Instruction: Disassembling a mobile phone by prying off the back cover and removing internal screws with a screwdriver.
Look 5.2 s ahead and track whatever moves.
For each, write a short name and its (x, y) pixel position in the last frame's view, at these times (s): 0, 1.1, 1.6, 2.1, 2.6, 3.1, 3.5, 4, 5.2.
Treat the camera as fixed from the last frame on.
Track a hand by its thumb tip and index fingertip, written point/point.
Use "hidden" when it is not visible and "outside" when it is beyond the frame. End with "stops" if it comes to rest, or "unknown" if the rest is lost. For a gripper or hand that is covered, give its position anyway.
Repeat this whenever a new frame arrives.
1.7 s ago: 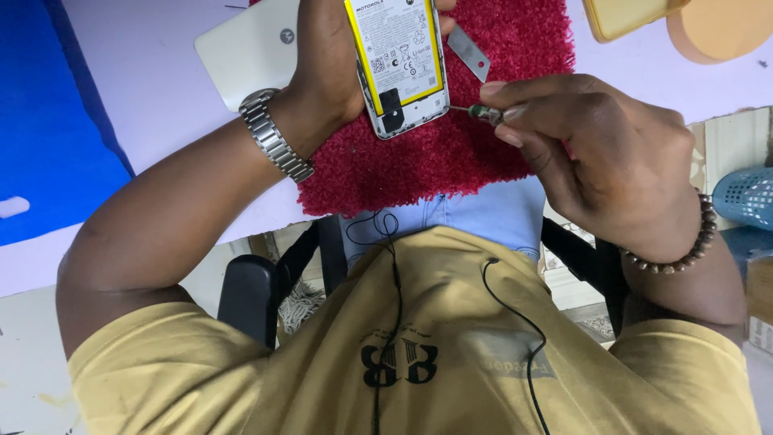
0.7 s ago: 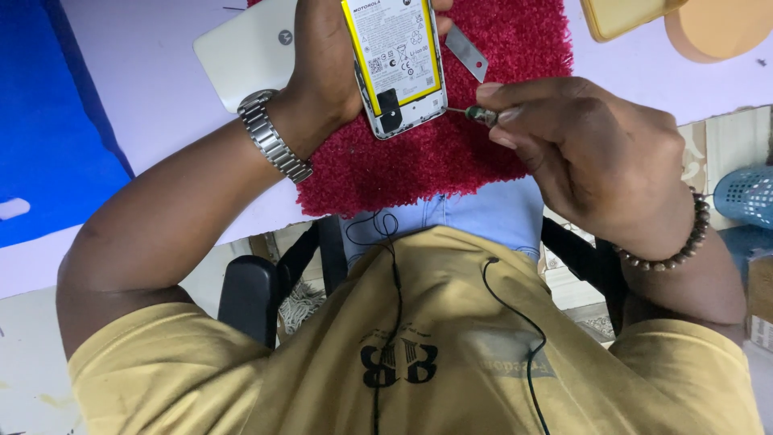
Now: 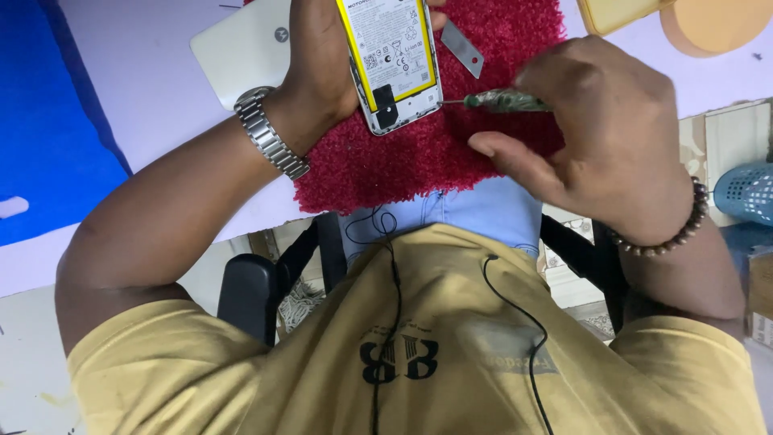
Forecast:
green-handled screwdriver: (501, 101) (494, 113) (501, 111) (504, 103) (491, 108) (475, 115) stops
right hand: (487, 122)/(517, 93) (500, 128)/(489, 102) (520, 112)/(512, 101) (528, 102)/(518, 91) (518, 109)/(508, 105) (498, 116)/(498, 107) (503, 113)/(503, 105) (503, 120)/(503, 116) (509, 125)/(503, 122)

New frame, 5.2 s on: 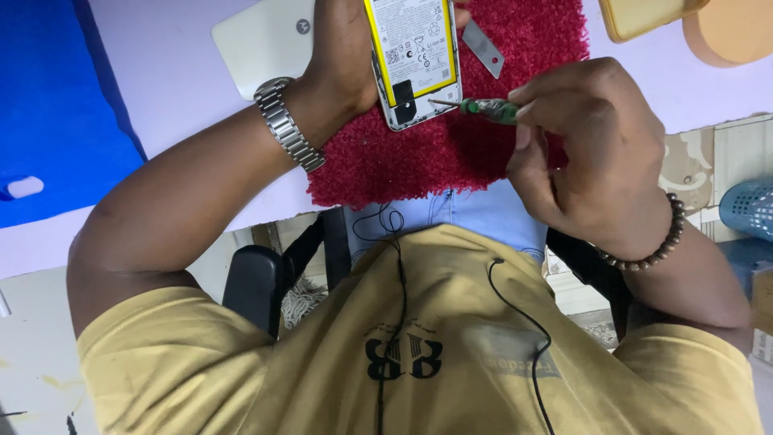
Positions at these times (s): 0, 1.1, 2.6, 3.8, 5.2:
green-handled screwdriver: (496, 110) (490, 124) (499, 116) (500, 116) hidden
right hand: (531, 126)/(525, 123) (464, 156)/(510, 128) (487, 136)/(531, 100) (505, 127)/(524, 113) unknown

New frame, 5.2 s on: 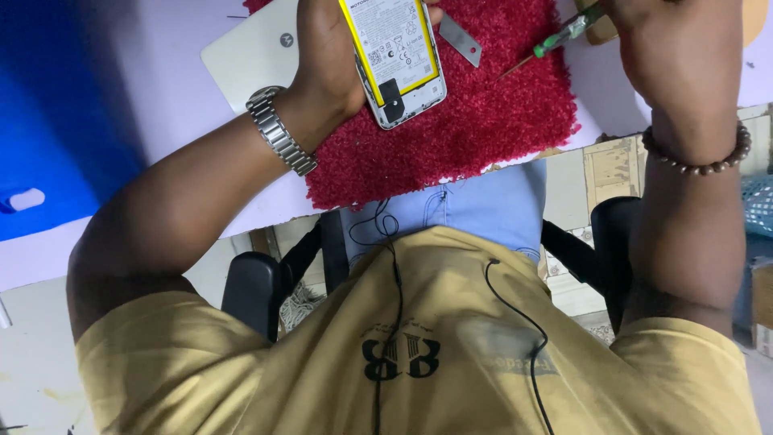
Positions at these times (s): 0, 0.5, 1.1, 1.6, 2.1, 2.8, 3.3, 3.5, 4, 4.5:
opened Motorola phone with yellow-edged battery: (390, 46) (397, 52) (397, 9) outside (376, 13) (372, 4) (380, 26) (386, 19) (397, 14) (397, 28)
green-handled screwdriver: hidden hidden (559, 1) (538, 26) (519, 30) (510, 27) (481, 12) outside (474, 102) (470, 120)

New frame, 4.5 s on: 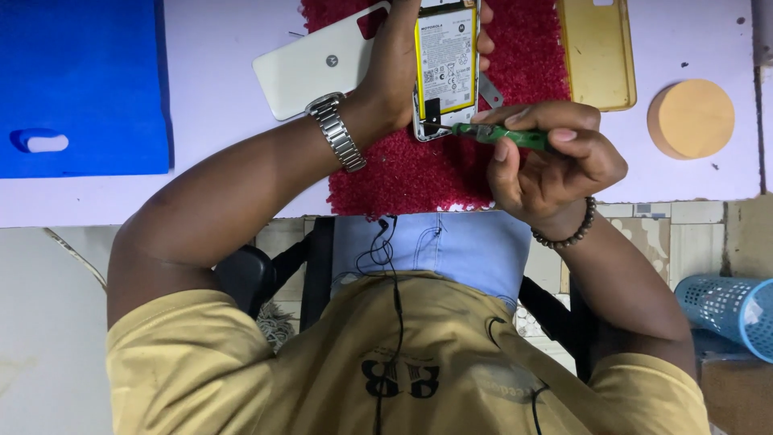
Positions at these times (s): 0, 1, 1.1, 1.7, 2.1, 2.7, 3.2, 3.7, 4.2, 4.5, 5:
opened Motorola phone with yellow-edged battery: (446, 58) (444, 59) (443, 59) (443, 58) (445, 61) (443, 61) (443, 41) (442, 47) (442, 50) (445, 50) (462, 80)
green-handled screwdriver: (493, 134) (487, 137) (480, 137) (480, 132) (480, 133) (477, 135) (484, 133) (490, 129) (491, 126) (532, 114) (614, 79)
left hand: outside/(482, 14) outside/(483, 23) outside/(483, 21) outside/(480, 22) outside/(482, 23) outside/(482, 20) outside/(483, 13) outside/(476, 4) outside/(478, 7) outside/(478, 3) outside/(509, 81)
right hand: (513, 134)/(562, 132) (471, 164)/(511, 148) (475, 148)/(508, 142) (473, 150)/(505, 131) (492, 137)/(493, 127) (490, 150)/(498, 119) (477, 139)/(492, 138) (496, 140)/(501, 113) (500, 138)/(508, 107) (546, 123)/(565, 86) (639, 66)/(673, 74)

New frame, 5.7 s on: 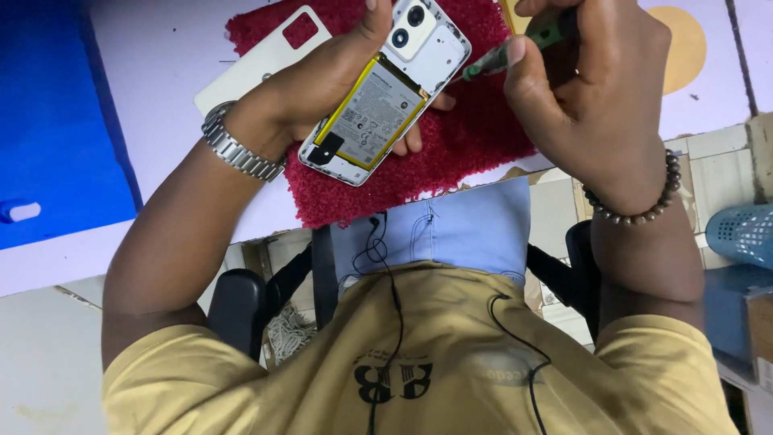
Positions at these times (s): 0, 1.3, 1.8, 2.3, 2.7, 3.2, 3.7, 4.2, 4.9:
green-handled screwdriver: (507, 54) (476, 77) (470, 83) (469, 79) (475, 81) (475, 83) (465, 90) (473, 82) (475, 80)
left hand: (377, 5)/(448, 87) outside/(428, 99) stops
right hand: (519, 39)/(530, 20) (487, 83)/(502, 47) (453, 100)/(493, 73) (462, 87)/(503, 52) (498, 95)/(478, 56) (486, 94)/(488, 65) (464, 93)/(489, 75) (502, 97)/(490, 81) (504, 82)/(505, 58)

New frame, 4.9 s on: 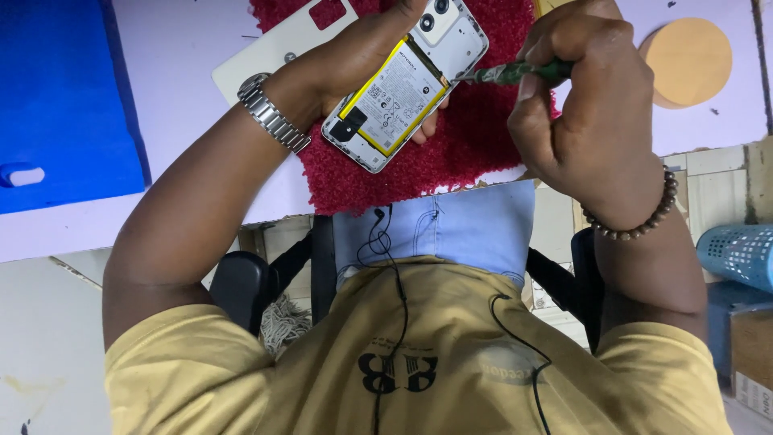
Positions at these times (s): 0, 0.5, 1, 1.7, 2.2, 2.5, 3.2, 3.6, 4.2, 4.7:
green-handled screwdriver: (511, 74) (501, 80) (501, 77) (528, 67) (514, 79) (497, 63) (501, 60) (499, 60) (499, 62) (480, 70)
left hand: outside/(451, 88) outside/(450, 90) outside/(445, 90) outside/(460, 84) outside/(465, 92) outside/(473, 85) outside/(462, 94) outside/(462, 94) outside/(462, 91) outside/(457, 98)
right hand: (540, 79)/(546, 53) (494, 107)/(532, 66) (513, 72)/(521, 59) (542, 55)/(549, 42) (528, 76)/(533, 60) (515, 69)/(521, 59) (521, 62)/(539, 52) (519, 62)/(533, 52) (519, 61)/(537, 52) (501, 72)/(505, 61)

